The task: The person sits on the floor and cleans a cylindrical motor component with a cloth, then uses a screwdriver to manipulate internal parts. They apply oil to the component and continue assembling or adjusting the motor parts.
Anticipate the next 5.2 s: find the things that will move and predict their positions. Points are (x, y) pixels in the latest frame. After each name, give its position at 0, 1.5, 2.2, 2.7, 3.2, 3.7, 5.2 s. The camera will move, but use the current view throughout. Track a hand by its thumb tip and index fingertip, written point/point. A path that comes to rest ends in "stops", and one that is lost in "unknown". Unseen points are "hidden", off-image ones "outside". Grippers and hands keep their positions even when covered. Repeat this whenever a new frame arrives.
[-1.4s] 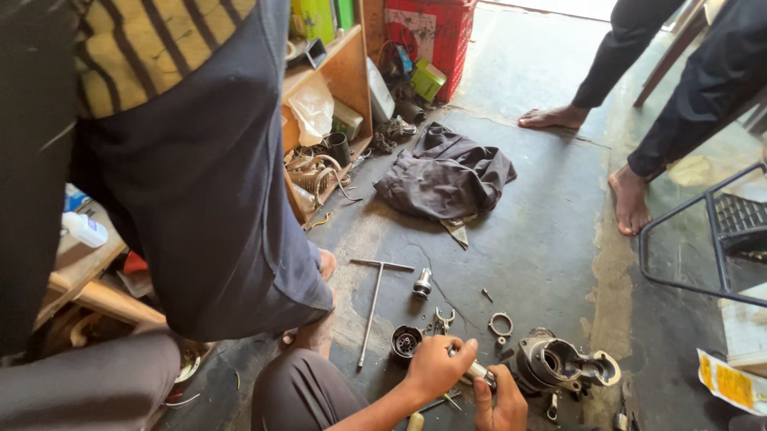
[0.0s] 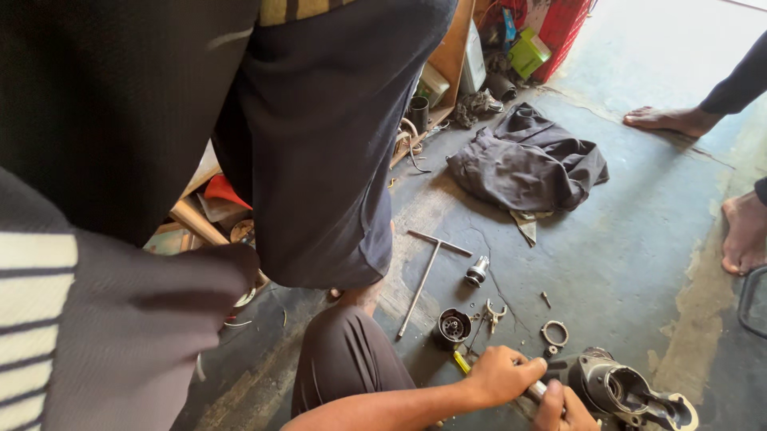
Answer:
cylindrical metal starter drive pinion: (539, 389) (537, 388) (539, 405) (535, 392) (539, 395) (535, 393) (528, 384)
left hand: (545, 365)/(526, 376) (558, 397)/(531, 378) (564, 413)/(536, 389) (559, 401)/(531, 382) (555, 377)/(533, 380) (563, 397)/(537, 382) (534, 351)/(516, 359)
right hand: (556, 377)/(540, 389) (547, 370)/(521, 367) (552, 378)/(523, 387) (563, 381)/(538, 371) (562, 393)/(548, 402) (548, 380)/(524, 386) (517, 388)/(520, 383)

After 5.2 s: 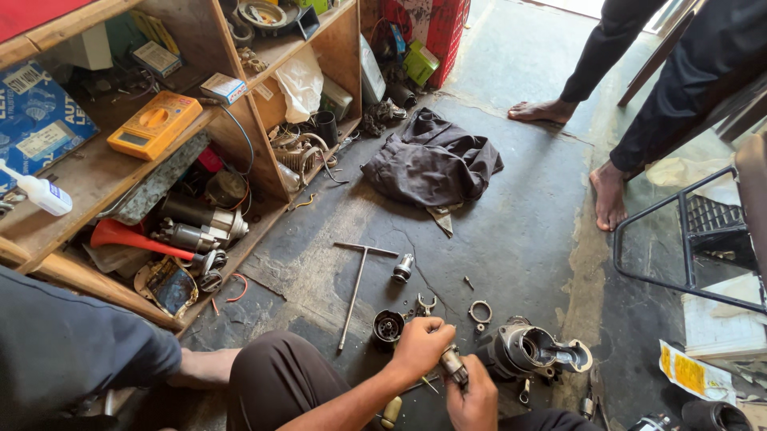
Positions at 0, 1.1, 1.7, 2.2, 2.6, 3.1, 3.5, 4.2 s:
left hand: (452, 330)/(439, 342) (460, 336)/(444, 337) (440, 322)/(432, 333) (452, 332)/(441, 339) (439, 320)/(433, 332) (447, 328)/(438, 336) (443, 323)/(435, 333) (444, 322)/(439, 331)
right hand: (445, 368)/(448, 364) (467, 356)/(452, 360) (452, 365)/(459, 356) (464, 368)/(459, 358) (442, 374)/(454, 367) (462, 367)/(457, 357) (448, 372)/(461, 360) (446, 373)/(461, 365)

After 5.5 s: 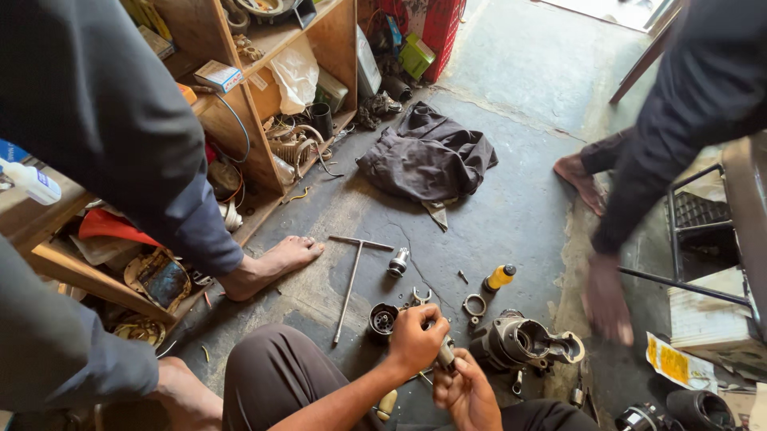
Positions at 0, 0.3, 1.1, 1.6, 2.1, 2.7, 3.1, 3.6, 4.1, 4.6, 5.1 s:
cylindrical metal starter drive pinion: (445, 352) (444, 352) (442, 347) (465, 367) (464, 384) (460, 380) (457, 378) (457, 387) stops
left hand: (443, 319)/(436, 327) (442, 320)/(434, 328) (437, 315)/(432, 326) (462, 322)/(439, 332) (411, 285)/(407, 285) (430, 305)/(424, 302) (433, 315)/(429, 311) (439, 319)/(435, 314) (440, 318)/(435, 314) (444, 326)/(439, 321) (438, 324)/(434, 320)
right hand: (462, 356)/(450, 349) (454, 362)/(457, 351) (440, 370)/(452, 360) (470, 371)/(468, 364) (451, 383)/(461, 374) (445, 366)/(468, 366) (445, 367)/(467, 352) outside outside outside outside

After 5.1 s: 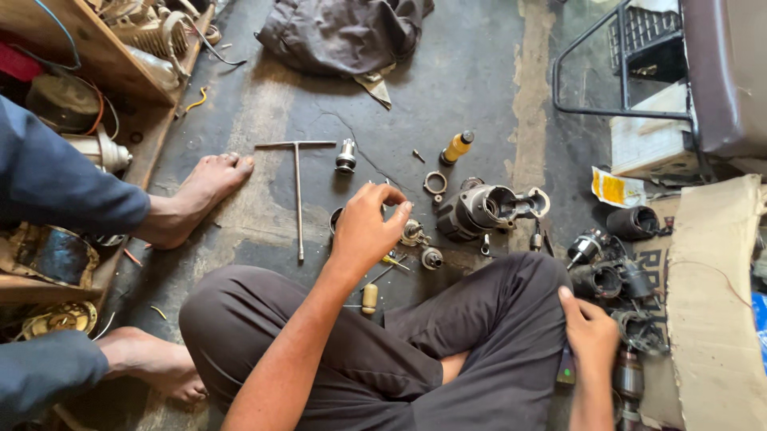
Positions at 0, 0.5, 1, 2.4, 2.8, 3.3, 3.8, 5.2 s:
metal drive shaft with round gear housing: (412, 233) (412, 233) (412, 233) (412, 239) (412, 239) (411, 234) (416, 227) (392, 198)
black smartphone: (566, 362) (566, 362) (566, 362) (566, 362) (571, 352) (620, 340) hidden hidden
left hand: (406, 207)/(400, 204) (406, 214)/(396, 204) (396, 226)/(410, 195) (412, 249)/(419, 216) (409, 249)/(417, 219) (404, 241)/(411, 217) (424, 245)/(402, 210) (399, 196)/(389, 191)
right hand: (563, 288)/(572, 296) (429, 208)/(437, 189) (434, 148)/(450, 127) (561, 380)/(584, 354) (546, 364)/(595, 337) (597, 325)/(581, 309) (637, 310)/(647, 297) (381, 360)/(386, 331)

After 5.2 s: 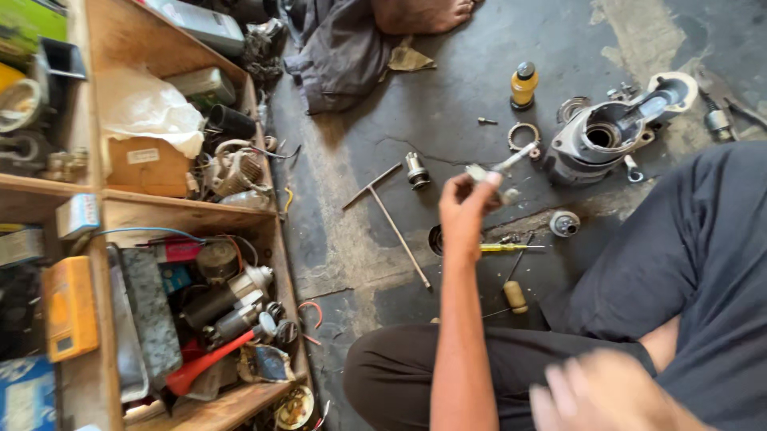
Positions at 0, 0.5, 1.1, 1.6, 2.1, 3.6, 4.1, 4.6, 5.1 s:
metal drive shaft with round gear housing: (489, 178) (484, 166) (437, 159) (433, 158) (424, 157) (516, 169) stops
small yellow oil bottle with black cap: (523, 86) (523, 86) (523, 86) (523, 86) (524, 84) (560, 152) (560, 155) stops
left hand: (492, 178)/(481, 175) (476, 168)/(476, 151) (431, 162)/(432, 153) (432, 159)/(427, 150) (421, 163)/(416, 153) (499, 163)/(511, 152) stops
right hand: (557, 383)/(544, 350) (514, 201)/(515, 163) (581, 234)/(606, 187) (487, 174)/(505, 118) (479, 79)/(553, 30) (579, 154)/(562, 135) (588, 154)/(563, 133) (585, 157)/(562, 137) (585, 162)/(561, 140)

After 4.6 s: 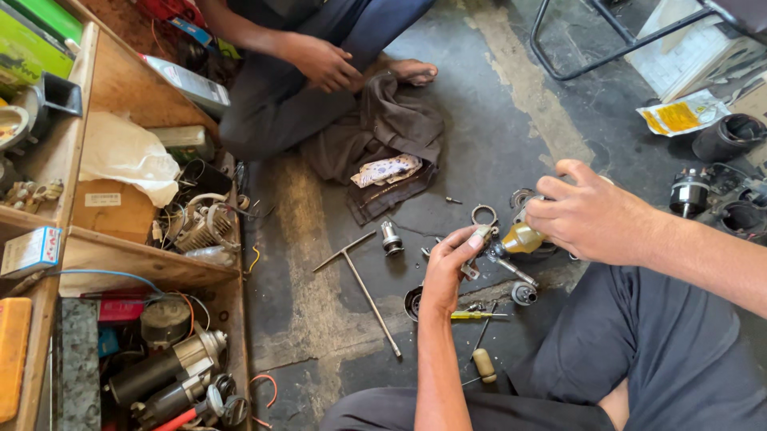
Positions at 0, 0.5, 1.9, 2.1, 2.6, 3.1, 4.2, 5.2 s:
cylindrical metal starter drive pinion: (523, 292) (523, 292) (523, 292) (524, 296) (528, 271) (534, 254) (506, 264) (512, 274)
metal drive shaft with round gear housing: (490, 245) (490, 247) (412, 233) (426, 236) (430, 240) (443, 235) (460, 250) (475, 262)
small yellow oil bottle with black cap: (524, 236) (524, 240) (486, 255) (486, 255) (486, 255) (486, 255) hidden hidden
left hand: (477, 240)/(484, 230) (477, 238)/(483, 229) (395, 227)/(402, 220) (408, 227)/(417, 221) (413, 230)/(420, 226) (430, 227)/(436, 223) (448, 232)/(456, 244) (468, 242)/(480, 241)
right hand: (546, 237)/(527, 220) (546, 242)/(526, 222) (522, 299)/(521, 259) (518, 315)/(517, 279) (535, 285)/(526, 262) (543, 267)/(532, 245) (518, 281)/(507, 262) (490, 279)/(496, 255)

